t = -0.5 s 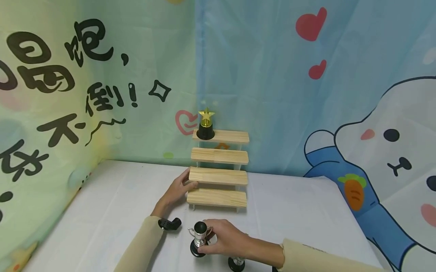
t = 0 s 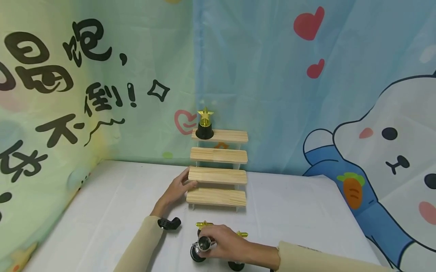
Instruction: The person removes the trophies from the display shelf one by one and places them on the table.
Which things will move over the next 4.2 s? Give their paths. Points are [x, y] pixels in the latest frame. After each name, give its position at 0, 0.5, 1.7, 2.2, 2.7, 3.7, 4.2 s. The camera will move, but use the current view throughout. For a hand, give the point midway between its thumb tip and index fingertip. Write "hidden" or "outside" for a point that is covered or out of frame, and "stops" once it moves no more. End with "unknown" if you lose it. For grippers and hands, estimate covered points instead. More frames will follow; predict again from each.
gold star trophy: [205, 124] [205, 124] [205, 124] [205, 124] [205, 124] [203, 147] [201, 210]

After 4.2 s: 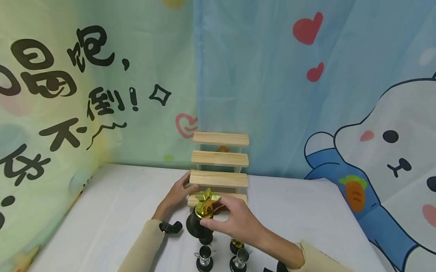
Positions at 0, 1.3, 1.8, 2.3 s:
gold star trophy: [202, 213] outside outside hidden
right hand: [211, 208] [211, 269] outside unknown

